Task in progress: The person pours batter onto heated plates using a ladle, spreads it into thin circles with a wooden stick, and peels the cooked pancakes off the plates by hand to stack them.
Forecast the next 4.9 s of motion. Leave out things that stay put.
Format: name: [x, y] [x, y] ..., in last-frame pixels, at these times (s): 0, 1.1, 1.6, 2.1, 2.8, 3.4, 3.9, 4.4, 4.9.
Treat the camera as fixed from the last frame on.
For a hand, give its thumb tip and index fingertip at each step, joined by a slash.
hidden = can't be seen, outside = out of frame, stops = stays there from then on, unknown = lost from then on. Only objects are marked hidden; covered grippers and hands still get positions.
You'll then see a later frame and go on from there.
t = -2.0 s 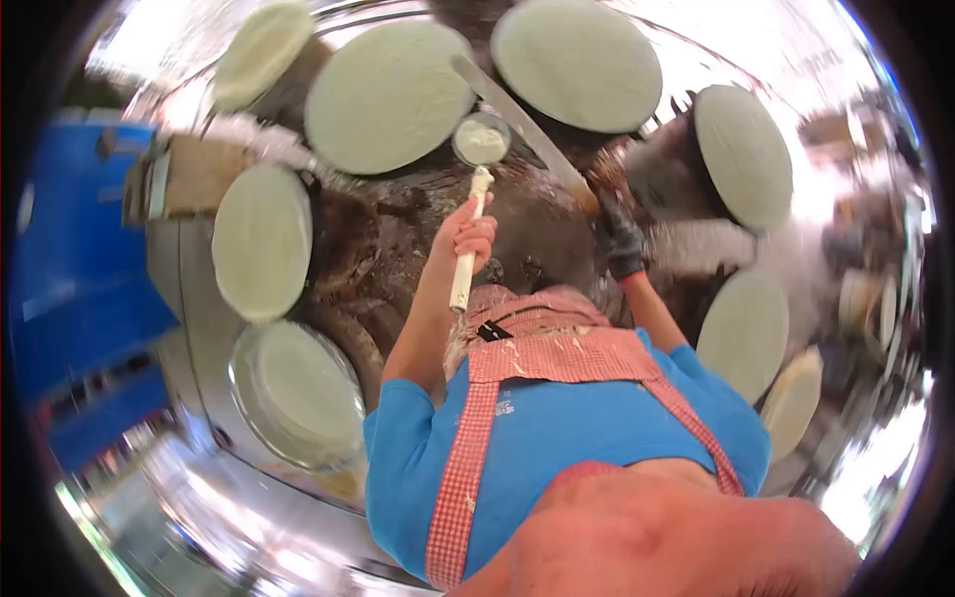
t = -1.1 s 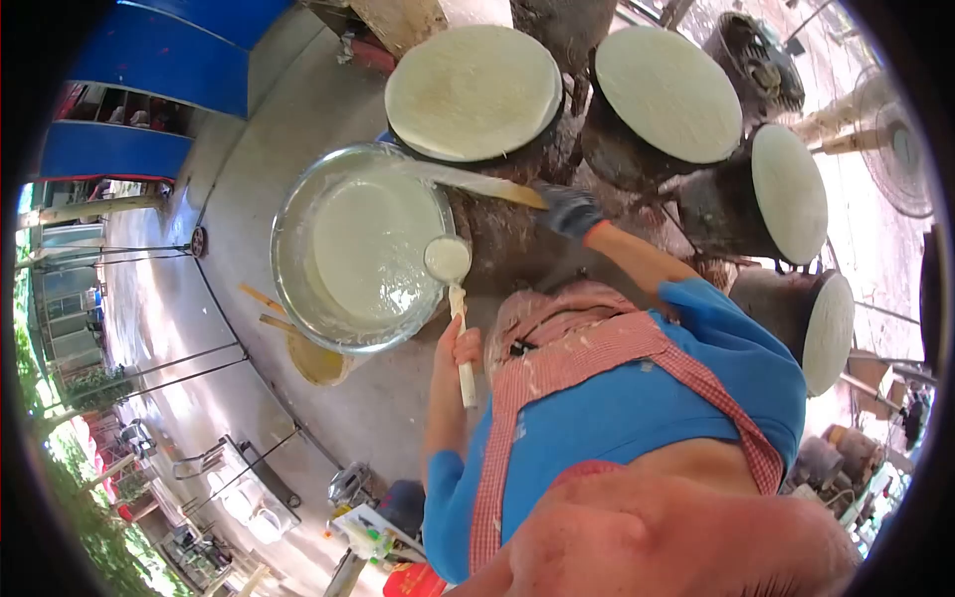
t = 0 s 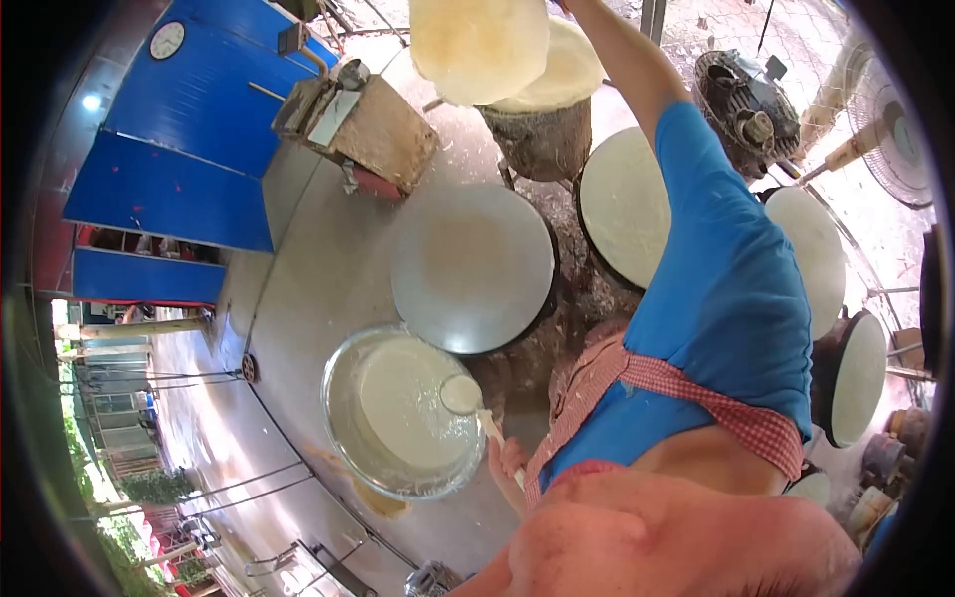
metal ladle with pale handle: [486, 424] [420, 458] [425, 457] [259, 590] [395, 480] [448, 270] [383, 271] [420, 377] [416, 403]
long flat wooden spreading stick: hidden [412, 365] [456, 432] [258, 469] [468, 416] [522, 272] [511, 232] [462, 265] [495, 254]
thin round cooked pancake: [477, 45] [532, 73] stops
left hand: [487, 446]/[496, 442] [434, 467]/[430, 461] [428, 455]/[430, 468] [282, 585]/[277, 581] [395, 481]/[405, 483] [462, 286]/[447, 271] [405, 285]/[371, 269] [440, 412]/[419, 388] [436, 424]/[409, 403]
right hand: outside [431, 339]/[429, 323] [488, 425]/[495, 409] [355, 461]/[343, 440] [532, 418]/[530, 406] [593, 313]/[585, 287] [555, 275]/[558, 262] [509, 301]/[513, 290] [530, 276]/[530, 269]

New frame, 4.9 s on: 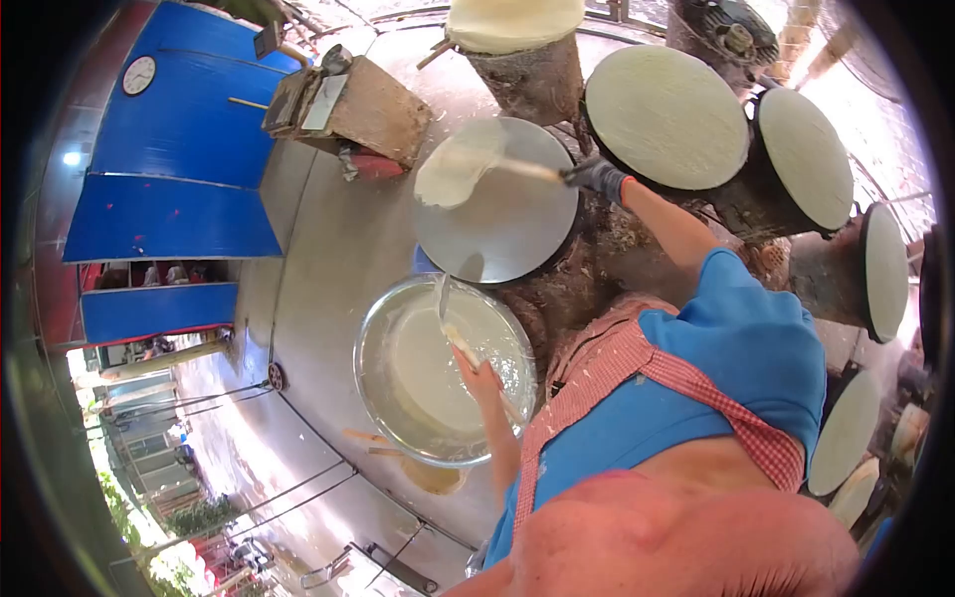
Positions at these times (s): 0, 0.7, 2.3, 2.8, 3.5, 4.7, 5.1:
metal ladle with pale handle: [458, 342] [491, 385] [518, 434] [489, 446] [501, 456] [506, 422] [504, 427]
long flat wooden spreading stick: [518, 166] [492, 176] [542, 222] [526, 295] [547, 236] [556, 158] [543, 142]
left hand: [483, 362]/[451, 344] [526, 386]/[496, 389] [550, 438]/[531, 436] [513, 458]/[504, 452] [527, 474]/[533, 483] [532, 443]/[532, 459] [510, 443]/[515, 450]
right hand: [557, 180]/[555, 177] [536, 157]/[531, 160] [603, 152]/[603, 150] [589, 319]/[588, 311] [591, 267]/[588, 260] [583, 210]/[583, 200] [586, 177]/[588, 176]

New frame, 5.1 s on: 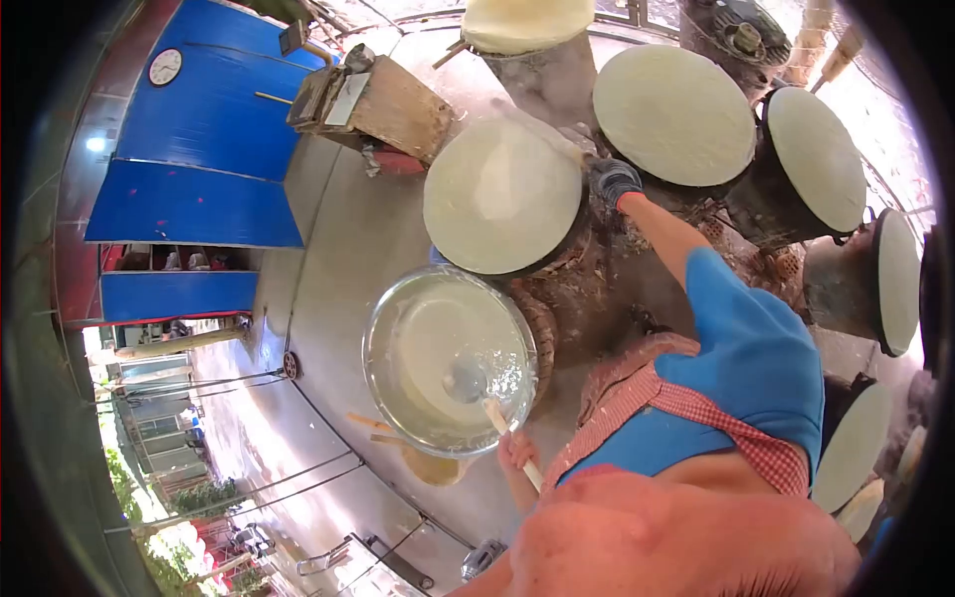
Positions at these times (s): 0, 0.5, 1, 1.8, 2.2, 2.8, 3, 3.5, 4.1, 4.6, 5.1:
metal ladle with pale handle: [495, 415] [468, 325] [490, 346] [500, 197] [507, 147] [468, 361] [476, 443] [464, 495] [478, 541] outside [426, 590]
long flat wooden spreading stick: [546, 137] [547, 214] [547, 264] [574, 147] [560, 144] [555, 124] [477, 253] [477, 285] [415, 358] [373, 408] [428, 338]
left hand: [501, 432]/[505, 438] [478, 329]/[476, 342] [500, 345]/[505, 363] [503, 194]/[503, 206] [514, 142]/[512, 150] [466, 358]/[476, 368] [477, 440]/[485, 454] [469, 492]/[472, 508] [480, 542]/[481, 542] outside [433, 592]/[432, 595]
right hand: [587, 172]/[591, 172] [617, 221]/[610, 216] [619, 291]/[610, 280] [636, 199]/[632, 190] [613, 183]/[611, 179] [603, 171]/[598, 165] [548, 269]/[541, 267] [515, 293]/[510, 282] [484, 339]/[486, 337] [398, 426]/[407, 430] [431, 362]/[431, 360]

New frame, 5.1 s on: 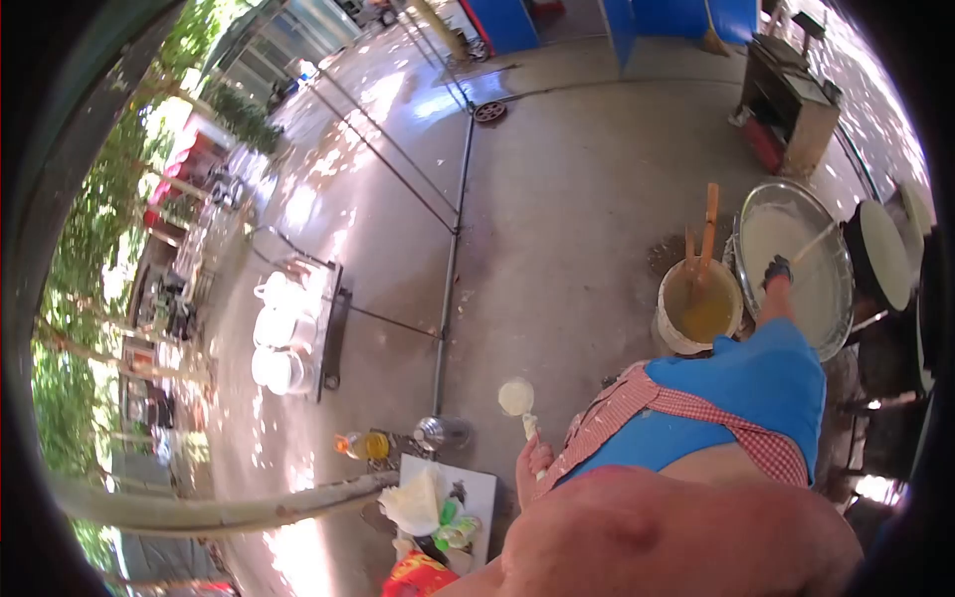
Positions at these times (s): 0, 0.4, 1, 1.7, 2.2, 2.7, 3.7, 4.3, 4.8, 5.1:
metal ladle with pale handle: [530, 427] [512, 334] [651, 340] [831, 449] [891, 458] hidden hidden hidden hidden hidden
long flat wooden spreading stick: [812, 245] [847, 307] [883, 430] [849, 530] hidden hidden hidden hidden hidden outside
left hand: [535, 438]/[532, 442] [503, 344]/[496, 356] [638, 347]/[621, 346] [828, 441]/[830, 445] [889, 457]/[891, 455] unknown
right hand: [783, 255]/[777, 253] [816, 247]/[811, 252] [835, 464]/[830, 473] [814, 552]/[806, 557] unknown

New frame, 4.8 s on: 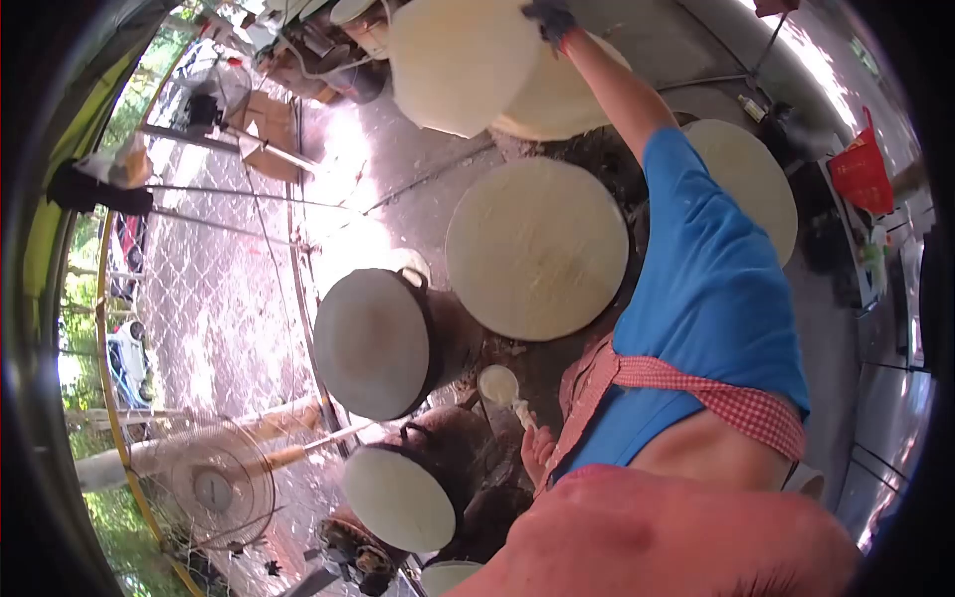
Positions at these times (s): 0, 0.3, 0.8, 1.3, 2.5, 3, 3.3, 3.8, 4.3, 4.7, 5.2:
metal ladle with pale handle: [521, 413] [530, 391] [546, 454] [646, 550] [739, 535] outside outside outside [497, 561] [339, 405] [319, 380]
long flat wooden spreading stick: [551, 73] [635, 49] [544, 55] [512, 512] [711, 561] outside outside outside [502, 478] [390, 314] [360, 338]
thin round cooked pancake: [463, 60] [548, 84] stops
left hand: [530, 429]/[533, 448] [536, 408]/[541, 396] [560, 469]/[562, 455] [656, 543]/[651, 543] [735, 532]/[740, 530] outside outside outside [497, 562]/[493, 555] [353, 407]/[348, 404] [343, 393]/[315, 381]
right hand: [520, 7]/[527, 16] [618, 85]/[616, 89] [584, 110]/[598, 102] [519, 459]/[516, 450] [696, 563]/[684, 564] outside outside [646, 574]/[642, 567] [541, 421]/[538, 406] [470, 315]/[461, 292] [400, 343]/[396, 332]

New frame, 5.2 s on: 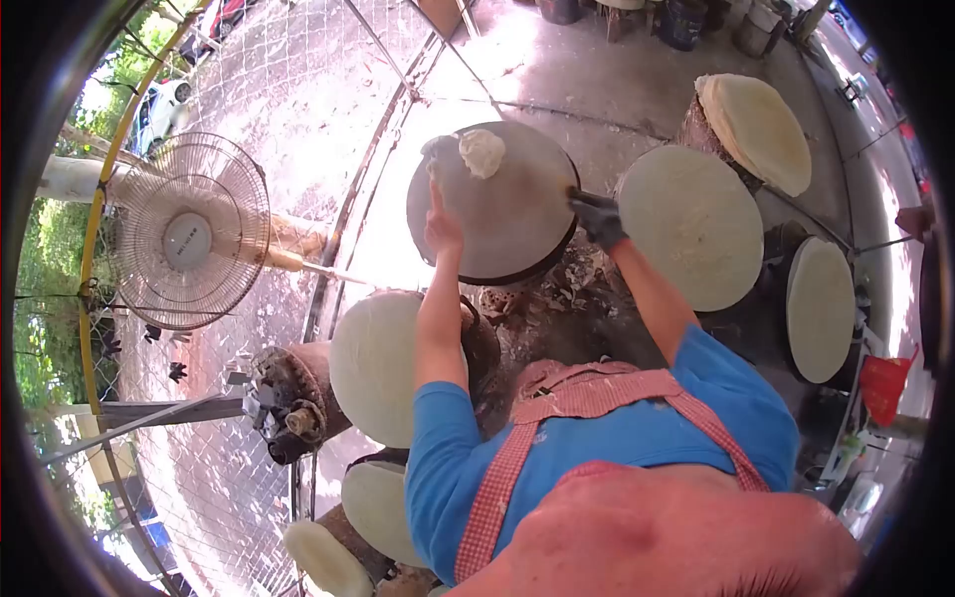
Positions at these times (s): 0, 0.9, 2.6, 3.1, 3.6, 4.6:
metal ladle with pale handle: [436, 187] [417, 289] [460, 388] [467, 415] [457, 437] [474, 439]
long flat wooden spreading stick: [534, 175] [539, 162] [462, 214] [490, 228] [524, 285] [565, 220]
left hand: [449, 217]/[429, 185] [434, 319]/[414, 297] [498, 406]/[467, 400] [505, 429]/[474, 420] [480, 457]/[458, 435] [497, 457]/[487, 445]
right hand: [578, 207]/[574, 196] [541, 211]/[541, 205] [525, 183]/[521, 185] [551, 187]/[547, 191] [579, 327]/[574, 317] [602, 262]/[597, 264]

